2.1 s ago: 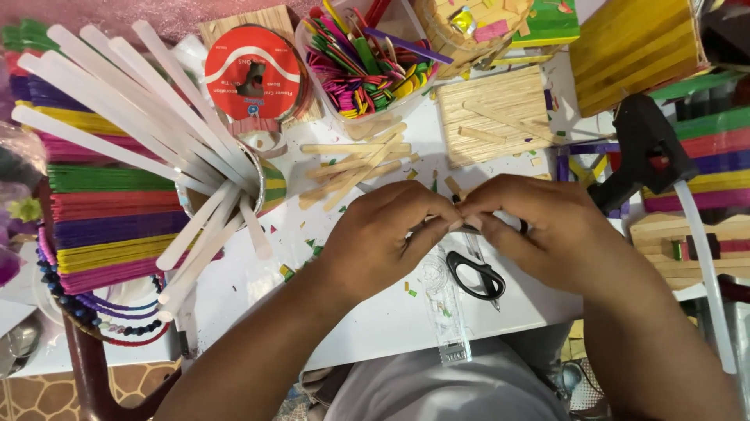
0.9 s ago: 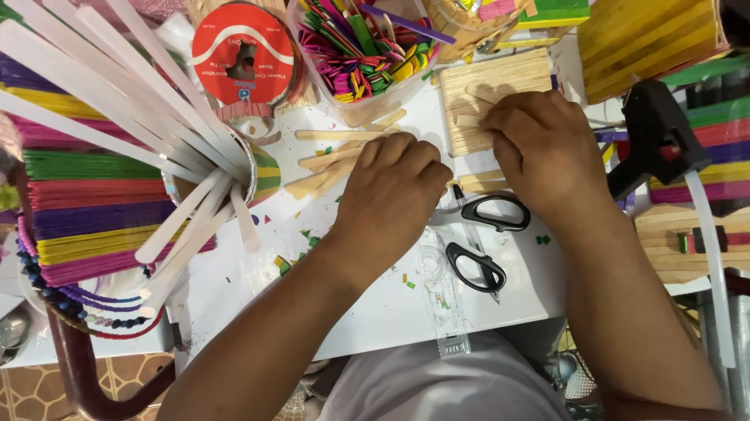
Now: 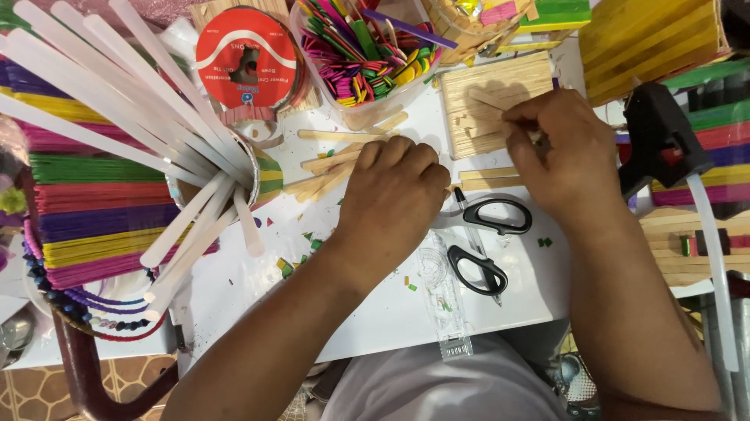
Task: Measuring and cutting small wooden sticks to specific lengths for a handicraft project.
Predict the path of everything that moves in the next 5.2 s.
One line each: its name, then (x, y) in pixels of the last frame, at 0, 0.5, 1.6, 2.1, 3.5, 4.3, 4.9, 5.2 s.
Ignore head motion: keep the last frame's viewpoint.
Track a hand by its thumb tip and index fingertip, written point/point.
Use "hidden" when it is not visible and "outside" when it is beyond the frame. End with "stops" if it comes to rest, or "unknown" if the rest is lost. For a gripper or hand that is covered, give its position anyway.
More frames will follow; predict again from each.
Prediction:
long plain wooden stick: (487, 173) (487, 173) (479, 156) (455, 183) (463, 190) (464, 181) (464, 184) (469, 194)
short plain wooden stick piece: (478, 124) (483, 125) (575, 150) (459, 183) (465, 188) (466, 179) (467, 184) (473, 193)
left hand: (430, 180)/(428, 189) (431, 178)/(428, 189) (422, 173)/(429, 154) (443, 184)/(435, 159) (462, 203)/(462, 180) (456, 184)/(453, 173) (452, 184)/(436, 180) (456, 197)/(443, 185)
right hand: (519, 132)/(510, 118) (505, 130)/(495, 118) (579, 148)/(583, 145) (467, 190)/(466, 175) (479, 196)/(480, 181) (479, 192)/(478, 181) (484, 199)/(484, 184) (498, 200)/(496, 195)

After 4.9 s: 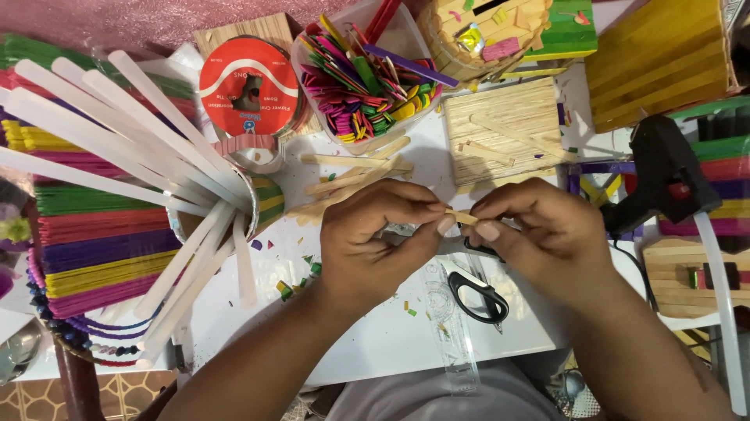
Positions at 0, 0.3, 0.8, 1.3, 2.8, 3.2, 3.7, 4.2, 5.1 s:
black-handled scissors: (469, 269) (469, 269) (469, 269) (469, 269) (469, 269) (469, 269) (469, 269) (469, 269) (464, 249)
long plain wooden stick: (463, 218) (467, 229) (470, 231) (466, 225) (467, 228) (470, 227) (460, 226) (431, 223) (482, 196)
short plain wooden stick piece: (465, 219) (470, 231) (473, 232) (468, 226) (471, 228) (472, 227) (462, 226) (419, 224) (399, 211)
left hand: (449, 221)/(433, 219) (452, 237)/(439, 227) (451, 237)/(450, 224) (456, 241)/(446, 231) (456, 246)/(444, 238) (458, 244)/(443, 236) (458, 233)/(455, 189) (446, 227)/(444, 223) (425, 207)/(424, 205)
right hand: (483, 233)/(484, 217) (496, 237)/(494, 231) (492, 244)/(496, 237) (487, 244)/(496, 232) (478, 242)/(484, 218) (481, 239)/(486, 214) (475, 229)/(481, 217) (452, 231)/(467, 220) (467, 313)/(462, 272)

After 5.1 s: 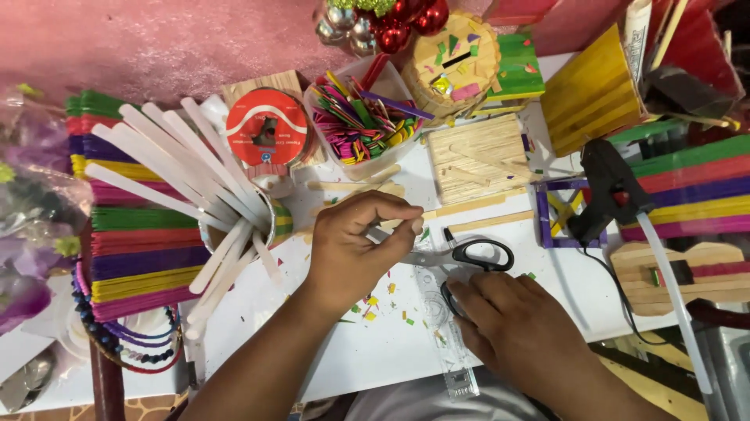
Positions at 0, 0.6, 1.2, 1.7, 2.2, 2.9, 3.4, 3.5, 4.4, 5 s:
black-handled scissors: (451, 261) (443, 268) (456, 287) (534, 289) (493, 283) (455, 270) (452, 267) (451, 267) (453, 264) (459, 264)
long plain wooden stick: (459, 208) (449, 220) (437, 214) (440, 213) (435, 206) (456, 219) (455, 221) (455, 220) (458, 222) (460, 224)
short plain wooden stick piece: (395, 223) (390, 233) (376, 234) (377, 236) (371, 234) (394, 245) (394, 248) (394, 247) (399, 250) (404, 251)
left hand: (416, 220)/(415, 217) (413, 229)/(410, 228) (400, 229)/(396, 224) (401, 234)/(398, 224) (398, 227)/(395, 216) (418, 237)/(419, 229) (420, 238)/(420, 233) (420, 238)/(420, 230) (423, 239)/(426, 233) (426, 244)/(431, 236)
right hand: (458, 321)/(451, 284) (468, 311)/(462, 271) (475, 320)/(470, 264) (519, 333)/(512, 287) (488, 328)/(480, 274) (465, 320)/(442, 267) (465, 318)/(442, 266) (464, 319)/(441, 266) (462, 317)/(444, 270) (458, 314)/(448, 272)

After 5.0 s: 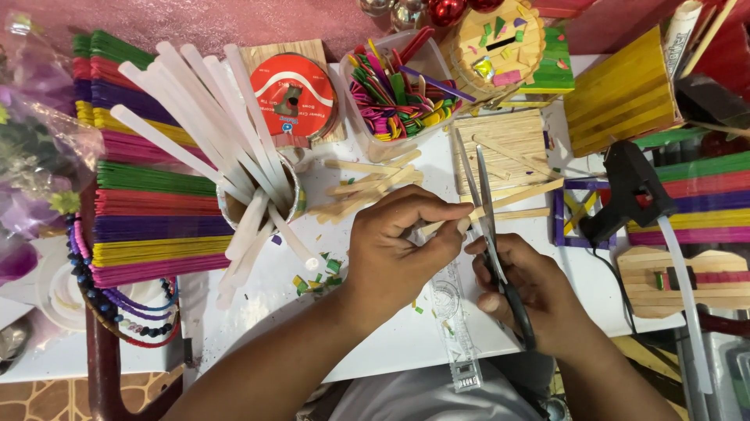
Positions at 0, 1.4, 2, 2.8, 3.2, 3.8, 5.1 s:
clear plastic tub of colored sticks: (397, 95) (397, 95) (397, 95) (397, 95) (397, 95) (387, 86) (364, 101)
short plain wooden stick piece: (432, 228) (479, 237) (495, 236) (508, 238) (534, 153) (499, 153) hidden
left hand: (456, 222)/(466, 213) (473, 242)/(463, 234) (469, 249)/(477, 238) (471, 239)/(474, 230) (435, 193)/(426, 178) (382, 141)/(384, 115) (363, 160)/(354, 139)
right hand: (482, 298)/(469, 255) (502, 255)/(494, 216) (504, 231)/(498, 227) (528, 240)/(505, 239) (547, 170)/(551, 165) (508, 172)/(501, 165) (439, 150)/(419, 125)

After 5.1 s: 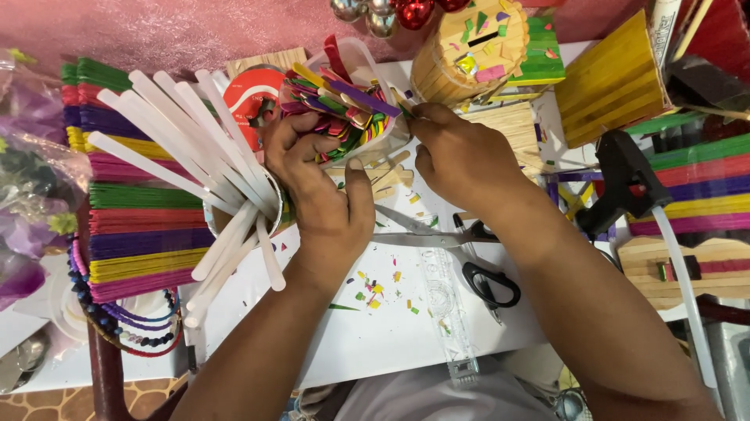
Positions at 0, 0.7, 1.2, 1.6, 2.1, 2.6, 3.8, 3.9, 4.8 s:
clear plastic tub of colored sticks: (342, 108) (350, 105) (368, 100) (380, 96) stops
short plain wooden stick piece: hidden hidden hidden (491, 153) (482, 154) (479, 156) (458, 202) stops
short plain wooden stick piece: (404, 108) (434, 134) (457, 155) (484, 206) (429, 201) (427, 201) (449, 196) stops
left hand: (345, 166)/(332, 146) (356, 163)/(346, 142) (373, 162)/(378, 125) (439, 215)/(443, 187) (427, 204)/(426, 198) (418, 201)/(420, 183) (441, 203)/(434, 179) (441, 205)/(436, 184) (446, 205)/(441, 187)
right hand: (427, 149)/(407, 126) (434, 149)/(418, 124) (486, 171)/(477, 159) (494, 221)/(493, 208) (505, 167)/(499, 159) (497, 166)/(494, 158) (461, 217)/(460, 200) (460, 217)/(457, 200) (458, 220)/(458, 207)

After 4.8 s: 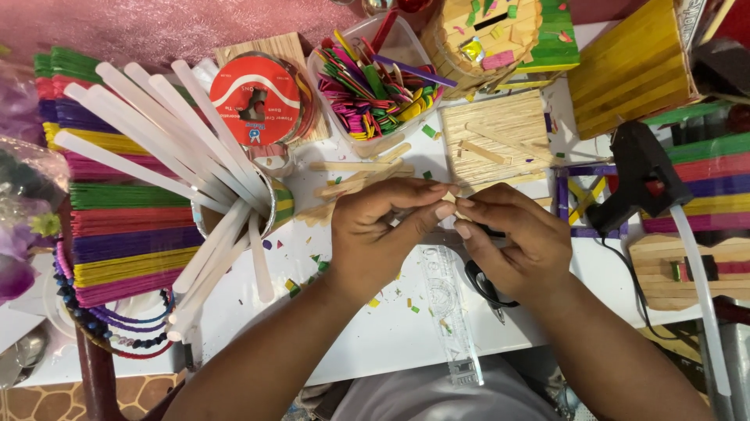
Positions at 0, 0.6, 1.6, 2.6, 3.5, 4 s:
short plain wooden stick piece: (457, 207) (461, 209) (463, 214) (479, 217) (487, 246) (486, 269)
short plain wooden stick piece: (451, 200) (456, 205) (459, 212) (472, 216) (482, 248) (480, 270)
left hand: (445, 206)/(440, 187) (448, 210)/(439, 194) (459, 216)/(449, 209) (450, 218)/(458, 207) (466, 255)/(491, 232) (467, 287)/(487, 254)
right hand: (458, 221)/(458, 208) (471, 224)/(473, 219) (471, 231)/(479, 224) (485, 229)/(480, 211) (501, 239)/(504, 231) (501, 263)/(504, 255)

